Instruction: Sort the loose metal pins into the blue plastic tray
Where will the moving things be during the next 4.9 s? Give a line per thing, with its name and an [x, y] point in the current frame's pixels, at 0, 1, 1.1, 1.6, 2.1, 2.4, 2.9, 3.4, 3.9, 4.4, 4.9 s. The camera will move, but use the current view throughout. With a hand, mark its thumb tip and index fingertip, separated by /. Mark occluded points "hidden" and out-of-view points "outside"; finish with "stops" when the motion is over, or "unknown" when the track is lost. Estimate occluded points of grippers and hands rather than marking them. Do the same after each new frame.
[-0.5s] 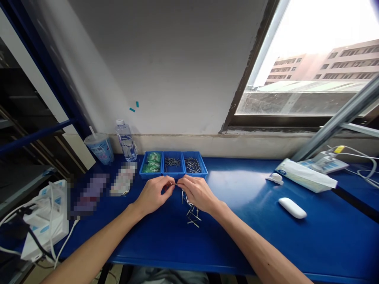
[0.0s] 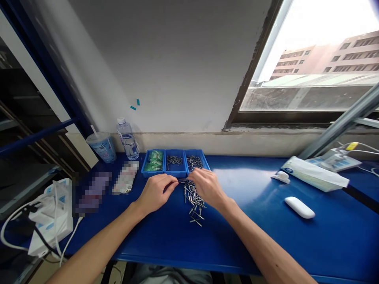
small metal pin: hidden [180, 184] [179, 180] [179, 181] [178, 182] [178, 182] [176, 183] [195, 170] hidden hidden hidden
left hand: [176, 182]/[177, 184] [179, 183]/[179, 186] [177, 180]/[176, 183] [177, 181]/[176, 183] [176, 182]/[177, 184] [177, 182]/[177, 184] [175, 181]/[175, 187] [171, 175]/[167, 183] [171, 187]/[170, 188] [176, 188]/[175, 189] [175, 185]/[175, 187]
right hand: [192, 174]/[189, 180] [187, 173]/[184, 175] [183, 179]/[180, 179] [182, 180]/[183, 184] [178, 184]/[178, 184] [180, 182]/[180, 186] [178, 184]/[176, 186] [196, 171]/[192, 176] [184, 179]/[182, 182] [179, 185]/[181, 191] [178, 184]/[178, 188]

